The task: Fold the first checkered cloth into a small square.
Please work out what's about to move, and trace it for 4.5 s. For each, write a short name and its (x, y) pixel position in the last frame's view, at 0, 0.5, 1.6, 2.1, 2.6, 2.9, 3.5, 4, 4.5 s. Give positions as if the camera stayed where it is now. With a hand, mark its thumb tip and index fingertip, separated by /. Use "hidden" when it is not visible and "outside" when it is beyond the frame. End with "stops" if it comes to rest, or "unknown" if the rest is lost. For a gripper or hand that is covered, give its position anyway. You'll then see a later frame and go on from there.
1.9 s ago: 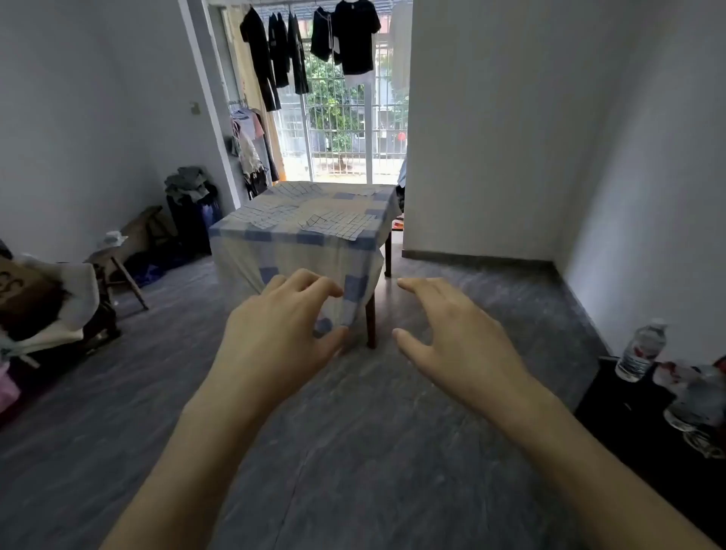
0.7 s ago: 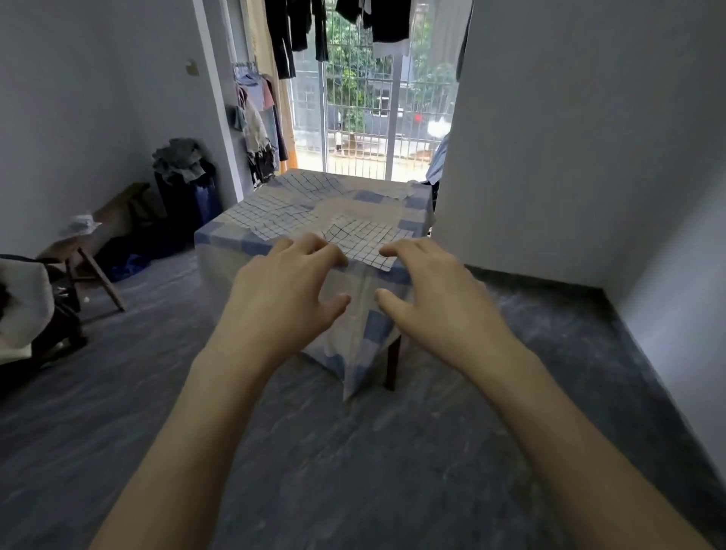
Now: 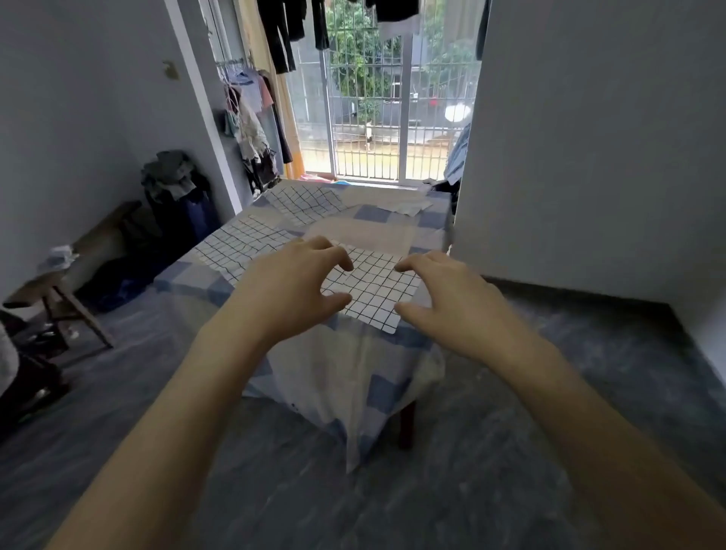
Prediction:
white cloth with black grid: (369, 286) (369, 286) (359, 279) (363, 272) (369, 278) (372, 276) (374, 269) (349, 272) (353, 278)
left hand: (354, 292)/(354, 262) (356, 276)/(355, 259) (318, 268)/(316, 260) (325, 262)/(327, 260) (325, 297)/(337, 286) (334, 283)/(345, 271) (350, 255)/(344, 249) (287, 274)/(299, 267) (340, 274)/(352, 259)
right hand: (393, 302)/(392, 259) (371, 280)/(374, 260) (374, 286)/(378, 278) (374, 278)/(384, 269) (376, 281)/(386, 269) (375, 281)/(386, 270) (374, 279)/(387, 268) (373, 280)/(387, 270) (386, 287)/(399, 276)

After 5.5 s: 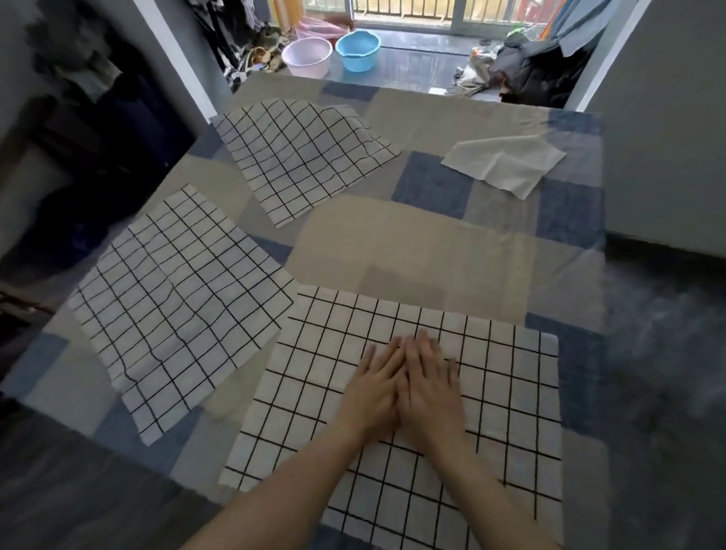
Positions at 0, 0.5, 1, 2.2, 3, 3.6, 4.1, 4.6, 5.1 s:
white cloth with black grid: (404, 408) (410, 408) (403, 418) (407, 398) (463, 316) (427, 414) (438, 373) (433, 369) (434, 364)
left hand: (410, 387)/(417, 348) (405, 387)/(410, 347) (331, 397)/(330, 358) (324, 275)/(332, 271) (286, 287)/(292, 285) (281, 429)/(270, 431) (333, 299)/(340, 281) (413, 395)/(425, 362) (407, 365)/(410, 328)
right hand: (406, 371)/(416, 334) (472, 381)/(494, 345) (500, 459)/(510, 417) (531, 331)/(528, 318) (642, 418)/(640, 411) outside (566, 392)/(595, 373) (466, 388)/(494, 360) (473, 370)/(502, 339)

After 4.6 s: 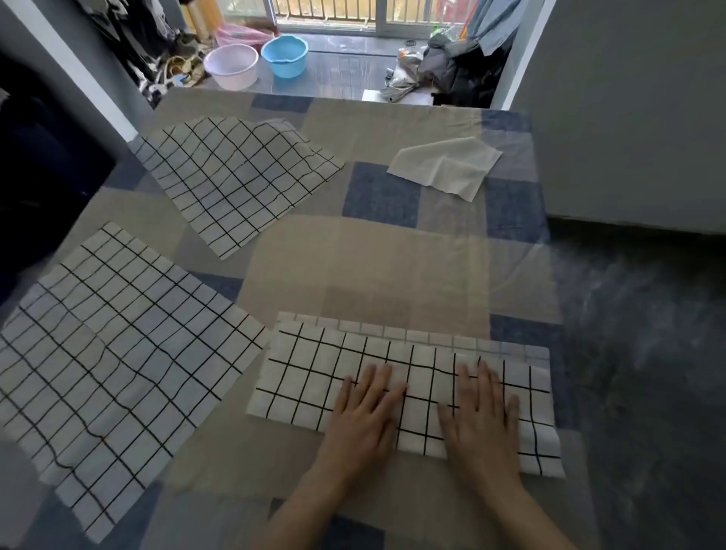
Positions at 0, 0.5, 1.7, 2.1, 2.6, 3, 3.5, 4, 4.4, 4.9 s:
white cloth with black grid: (408, 389) (408, 383) (407, 383) (402, 380) (401, 382) (403, 382) (404, 384) (404, 387) (448, 435) (464, 375)
left hand: (392, 420)/(400, 382) (382, 389)/(379, 350) (296, 365)/(286, 330) (428, 413)/(435, 376) (382, 404)/(379, 363) (336, 398)/(341, 360) (281, 403)/(247, 378) (261, 389)/(237, 364) (343, 365)/(361, 329) (400, 276)/(346, 184)
right hand: (443, 404)/(466, 368) (447, 383)/(470, 346) (473, 393)/(487, 357) (471, 391)/(487, 357) (472, 390)/(489, 352) (456, 398)/(459, 359) (530, 421)/(534, 381) (513, 415)/(523, 371) (395, 374)/(367, 293) (468, 224)/(476, 237)

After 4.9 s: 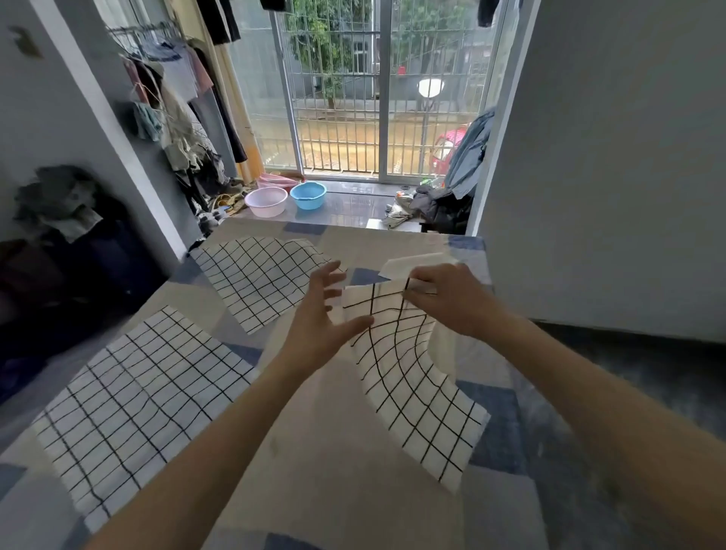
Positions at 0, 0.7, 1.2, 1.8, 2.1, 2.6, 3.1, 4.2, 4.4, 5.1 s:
white cloth with black grid: (408, 380) (434, 294) (402, 425) (382, 476) (374, 469) (368, 457) stops
left hand: (369, 317)/(342, 269) (395, 273)/(397, 282) (357, 459)/(386, 462) (365, 504)/(376, 465) (336, 511)/(346, 480) (337, 517)/(341, 488) (339, 528)/(345, 502) (390, 518)/(361, 450) (392, 514)/(362, 446) outside/(355, 458)
right hand: (404, 289)/(411, 297) (482, 222)/(485, 228) (467, 505)/(465, 498) (426, 477)/(429, 483) (371, 414)/(381, 421) (362, 413)/(360, 404) (363, 449)/(363, 417) (409, 435)/(408, 406) (378, 447)/(377, 413) (404, 501)/(394, 457)

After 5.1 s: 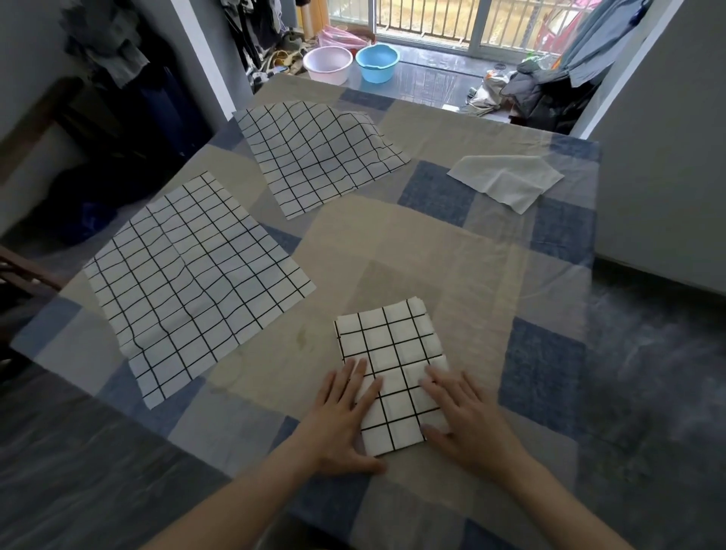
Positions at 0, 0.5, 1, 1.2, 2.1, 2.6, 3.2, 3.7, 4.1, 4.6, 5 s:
white cloth with black grid: (395, 372) (395, 373) (396, 371) (401, 374) (409, 384) (412, 358) (415, 359) (413, 360) (413, 370) (426, 367) (438, 354)
left hand: (386, 462)/(382, 374) (382, 466)/(383, 373) (376, 464)/(384, 375) (372, 465)/(389, 378) (350, 432)/(377, 402) (374, 370)/(368, 340) (394, 368)/(406, 335) (391, 361)/(391, 311) (388, 349)/(396, 349) (404, 375)/(378, 363) (417, 360)/(416, 358)
right hand: (426, 428)/(423, 383) (457, 422)/(447, 409) (459, 423)/(455, 410) (467, 440)/(460, 428) (460, 453)/(433, 430) (450, 361)/(459, 346) (394, 350)/(399, 324) (435, 361)/(449, 329) (404, 359)/(397, 325) (443, 385)/(442, 389) (440, 360)/(456, 311)

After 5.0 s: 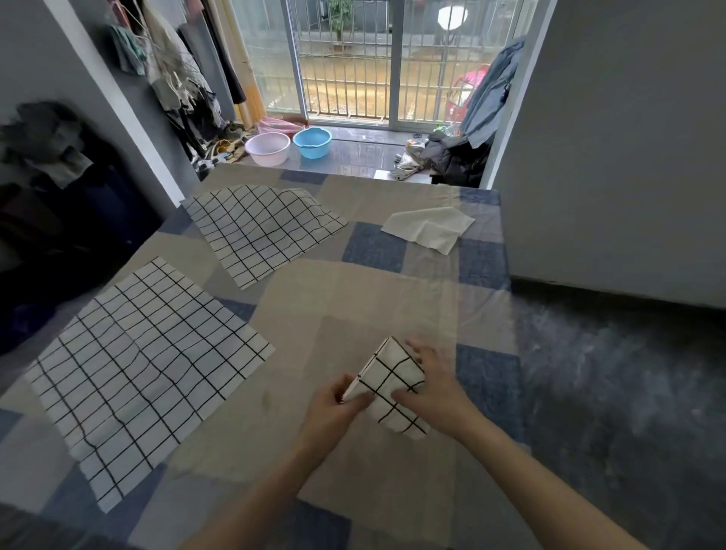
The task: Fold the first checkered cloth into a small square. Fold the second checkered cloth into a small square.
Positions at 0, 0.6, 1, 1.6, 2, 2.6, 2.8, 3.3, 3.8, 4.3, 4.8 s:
white cloth with black grid: (390, 388) (429, 437) (451, 457) (437, 450) (436, 448) (455, 425) stops
left hand: (373, 397)/(370, 395) (408, 416)/(411, 411) (428, 437)/(420, 404) (421, 439)/(434, 401) (400, 481)/(420, 403) (270, 453)/(271, 411) (138, 503)/(139, 466) outside outside (2, 410)/(41, 381) (62, 347)/(93, 324)
right hand: (393, 393)/(400, 346) (446, 434)/(445, 427) (472, 466)/(487, 450) (443, 447)/(450, 405) (448, 461)/(465, 423) (303, 431)/(315, 404) (170, 472)/(185, 438) outside outside/(9, 419) (104, 388)/(110, 387) (143, 387)/(164, 371)

